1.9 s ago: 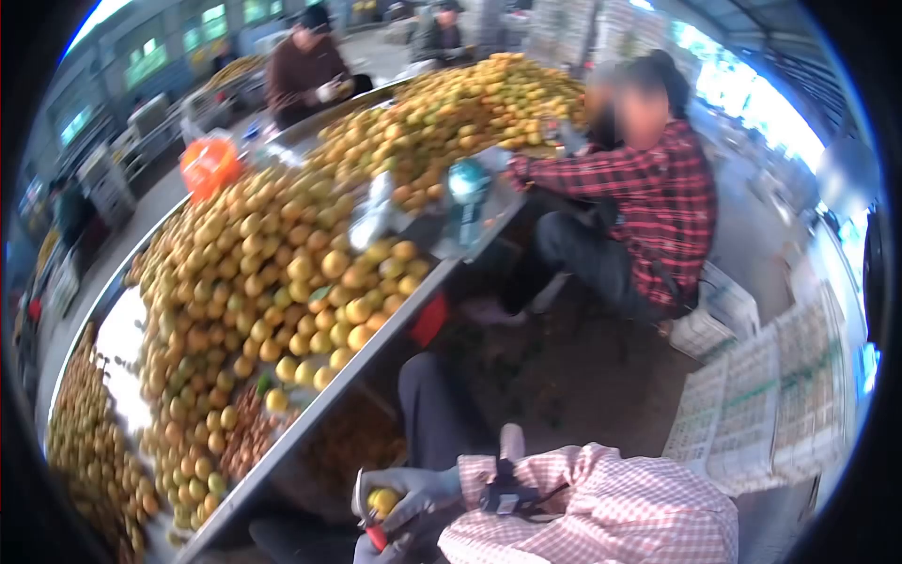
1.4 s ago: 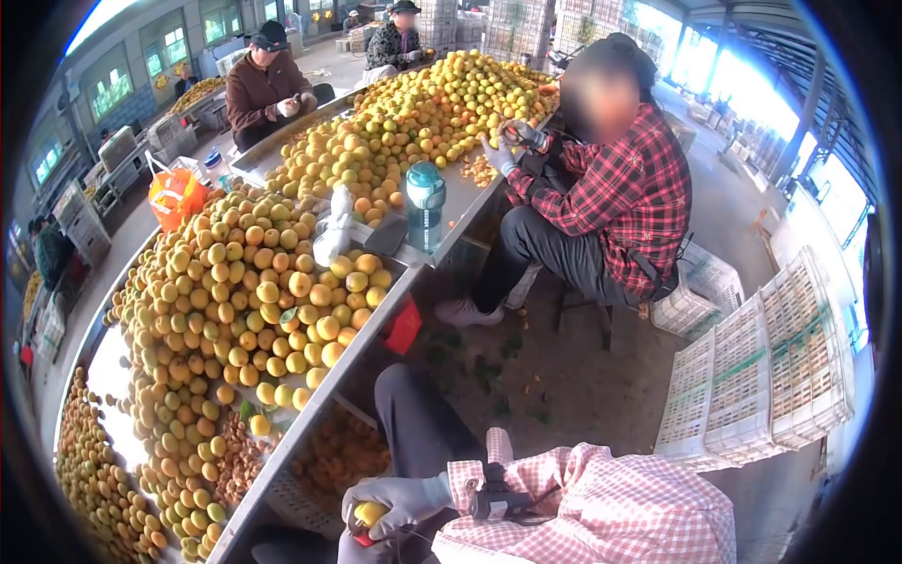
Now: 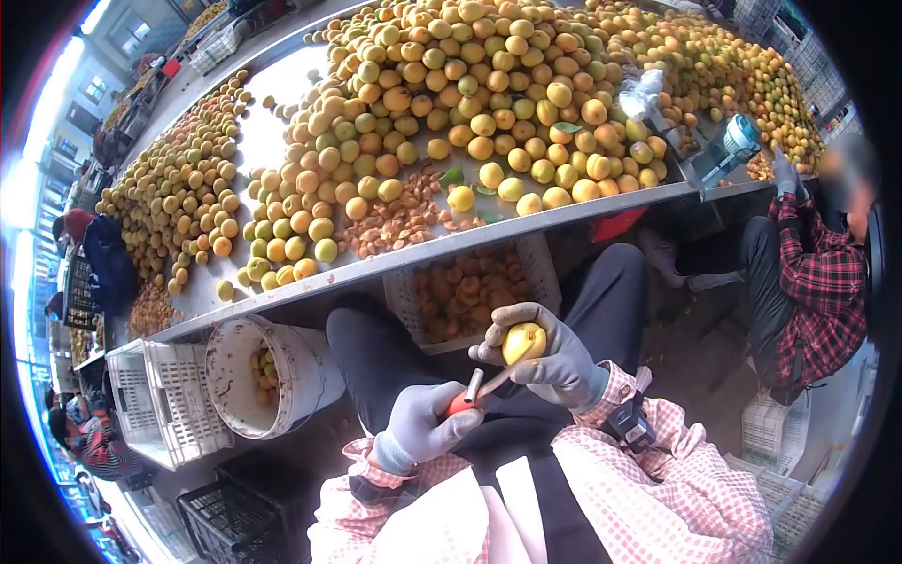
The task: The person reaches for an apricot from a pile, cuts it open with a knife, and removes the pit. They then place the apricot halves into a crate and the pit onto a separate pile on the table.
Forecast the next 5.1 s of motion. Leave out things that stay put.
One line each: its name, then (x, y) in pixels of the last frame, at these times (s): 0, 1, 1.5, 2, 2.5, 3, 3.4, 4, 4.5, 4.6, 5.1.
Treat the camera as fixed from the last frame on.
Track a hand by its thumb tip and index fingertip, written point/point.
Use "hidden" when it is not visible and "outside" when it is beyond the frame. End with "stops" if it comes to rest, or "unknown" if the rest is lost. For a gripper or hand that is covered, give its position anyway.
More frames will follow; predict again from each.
red-handled curved knife: (479, 391) (482, 387) (484, 369) (490, 363) (495, 345) (493, 349) (491, 354) (446, 332) (519, 350) stops
yellow apricot: (523, 344) (504, 359) (507, 348) (513, 337) (518, 317) (510, 323) (508, 326) (527, 329) (516, 362) (516, 362) (527, 344)
left hand: (481, 419)/(475, 406) (491, 403)/(496, 399) (498, 392)/(491, 371) (503, 389)/(501, 370) (502, 382)/(506, 367) (509, 376)/(503, 370) (506, 375)/(498, 366) (482, 363)/(469, 344) (526, 386)/(504, 312) (527, 383)/(509, 309) (538, 359)/(536, 299)
right hand: (515, 377)/(499, 316) (490, 397)/(489, 353) (492, 378)/(487, 333) (513, 358)/(494, 308) (518, 340)/(510, 289) (524, 331)/(506, 306) (521, 327)/(500, 313) (540, 300)/(520, 325) (512, 329)/(497, 335) (513, 327)/(499, 330) (507, 325)/(511, 317)

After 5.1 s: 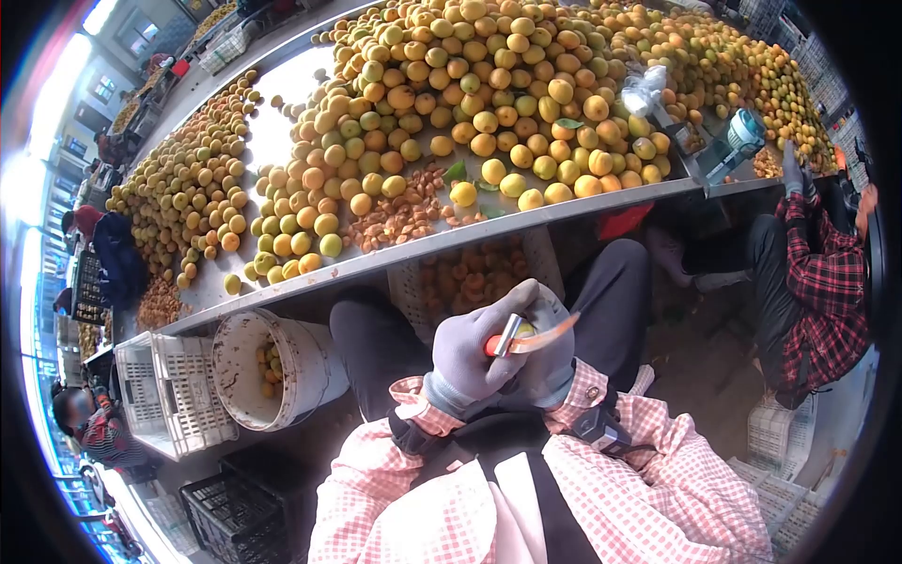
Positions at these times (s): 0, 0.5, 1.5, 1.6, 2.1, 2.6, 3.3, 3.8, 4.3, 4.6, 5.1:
red-handled curved knife: (519, 344) (494, 328) (439, 272) (451, 274) (437, 287) (414, 311) (414, 306) (411, 307) (419, 319) (432, 329) (431, 331)
yellow apricot: (521, 336) (509, 325) (526, 300) (520, 304) (521, 344) (512, 379) (523, 367) (512, 383) (498, 402) (512, 364) (497, 385)
left hand: (532, 351)/(530, 291) (516, 324)/(508, 284) (455, 281)/(478, 285) (460, 285)/(468, 284) (458, 307)/(466, 296) (442, 332)/(462, 315) (445, 323)/(473, 309) (447, 323)/(480, 307) (448, 328)/(477, 305) (415, 294)/(429, 273) (426, 295)/(440, 270)
right hand: (502, 317)/(506, 309) (514, 281)/(497, 299) (542, 257)/(513, 290) (531, 268)/(508, 287) (531, 321)/(501, 313) (517, 363)/(489, 353) (506, 349)/(500, 361) (497, 352)/(478, 380) (475, 380)/(464, 388) (486, 368)/(488, 358) (473, 395)/(479, 374)

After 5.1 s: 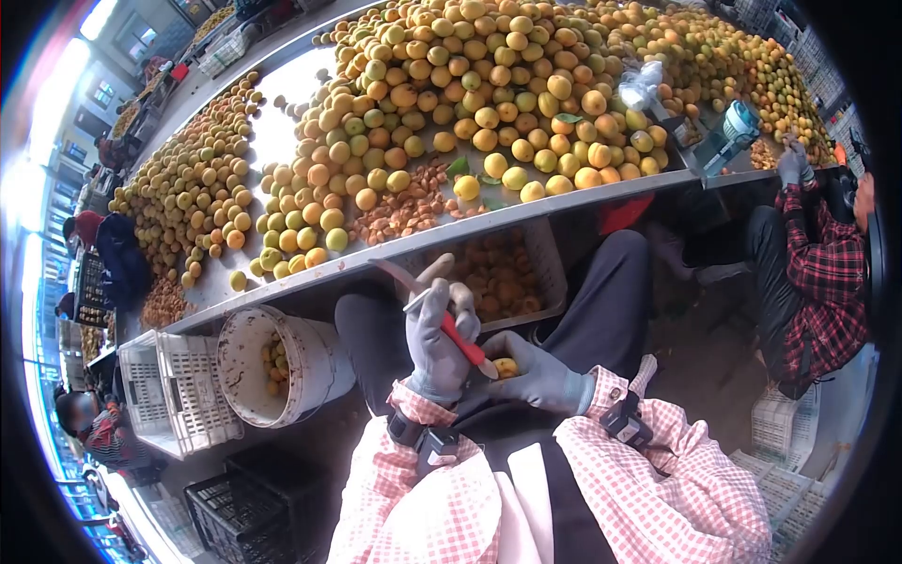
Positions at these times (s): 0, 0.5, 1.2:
red-handled curved knife: (440, 316) (416, 317) (422, 328)
left hand: (434, 280)/(447, 257) (411, 301)/(441, 277) (464, 322)/(480, 309)

